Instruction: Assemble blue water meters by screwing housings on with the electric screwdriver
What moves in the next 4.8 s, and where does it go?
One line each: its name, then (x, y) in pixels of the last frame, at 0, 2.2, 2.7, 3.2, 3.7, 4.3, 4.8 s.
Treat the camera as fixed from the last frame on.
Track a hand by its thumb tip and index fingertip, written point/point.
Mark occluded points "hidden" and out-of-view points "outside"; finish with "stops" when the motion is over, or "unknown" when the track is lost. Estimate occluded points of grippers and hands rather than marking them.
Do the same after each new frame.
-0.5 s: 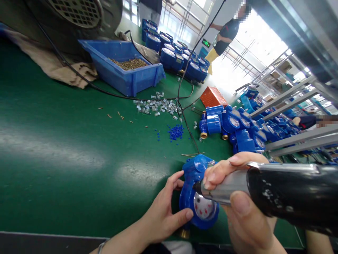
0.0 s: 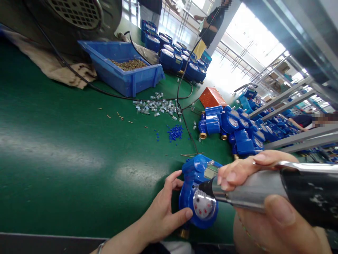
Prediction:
black and silver electric screwdriver: (285, 190) (252, 181) (327, 204) (315, 191) (220, 159) (318, 156) (305, 143)
blue water meter: (200, 193) (198, 194) (201, 191) (202, 186) (195, 179) (193, 179) (199, 178)
left hand: (189, 211)/(181, 173) (190, 212)/(179, 173) (191, 207)/(182, 175) (203, 211)/(183, 162) (203, 190)/(174, 154) (200, 159)/(182, 151) (205, 161)/(189, 151)
right hand: (281, 204)/(273, 168) (230, 189)/(231, 159) outside/(319, 177) (290, 182)/(283, 171) (216, 160)/(221, 159) (310, 152)/(298, 145) (283, 136)/(284, 139)

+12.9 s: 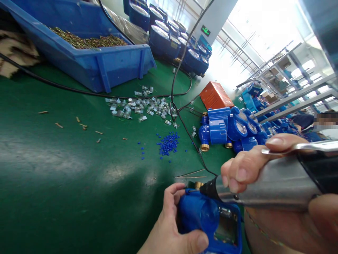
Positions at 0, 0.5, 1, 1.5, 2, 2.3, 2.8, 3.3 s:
left hand: (200, 233)/(181, 186) (206, 235)/(183, 185) (208, 238)/(184, 186) (209, 240)/(182, 187) stops

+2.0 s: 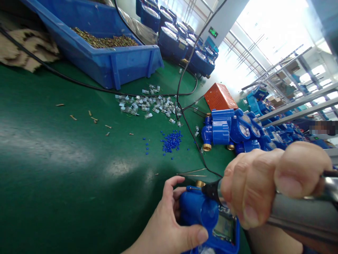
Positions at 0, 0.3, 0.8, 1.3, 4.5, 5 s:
black and silver electric screwdriver: (304, 208) (323, 215) (313, 208) (313, 207) hidden hidden
blue water meter: (209, 238) (209, 238) (209, 237) (209, 238) (167, 207) (171, 215)
left hand: (208, 231)/(182, 182) (208, 230)/(183, 181) (209, 232)/(186, 183) (209, 231)/(186, 184) (128, 129)/(123, 126) (196, 210)/(177, 174)

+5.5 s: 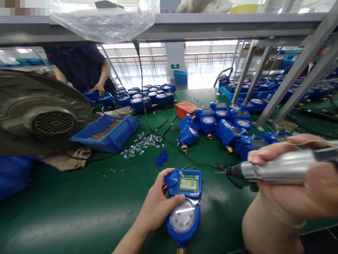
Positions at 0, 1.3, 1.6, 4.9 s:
black and silver electric screwdriver: (301, 167) (221, 179) stops
blue water meter: (184, 205) (199, 201) (203, 205) (197, 232)
left hand: (184, 196)/(173, 172) (181, 194)/(178, 180) (184, 202)/(184, 194) outside/(167, 244)
right hand: (313, 166)/(302, 145) (188, 233)/(209, 179) (202, 219)/(210, 179) unknown

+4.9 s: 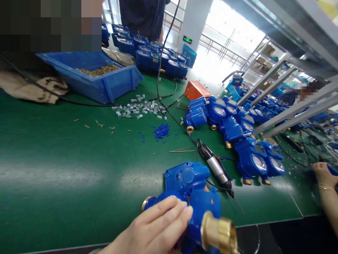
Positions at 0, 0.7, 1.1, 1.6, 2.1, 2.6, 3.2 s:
black and silver electric screwdriver: (215, 168) (215, 168) (215, 168) (213, 162) (219, 161) (219, 163) (217, 161)
blue water meter: (186, 208) (189, 203) (187, 203) (192, 200) (193, 199) (189, 207) (190, 206)
left hand: (178, 245)/(187, 213) (222, 236)/(227, 224) (217, 233)/(225, 222) (211, 231)/(209, 229) (177, 171)/(177, 161) (184, 185)/(178, 163) (183, 185)/(178, 163)

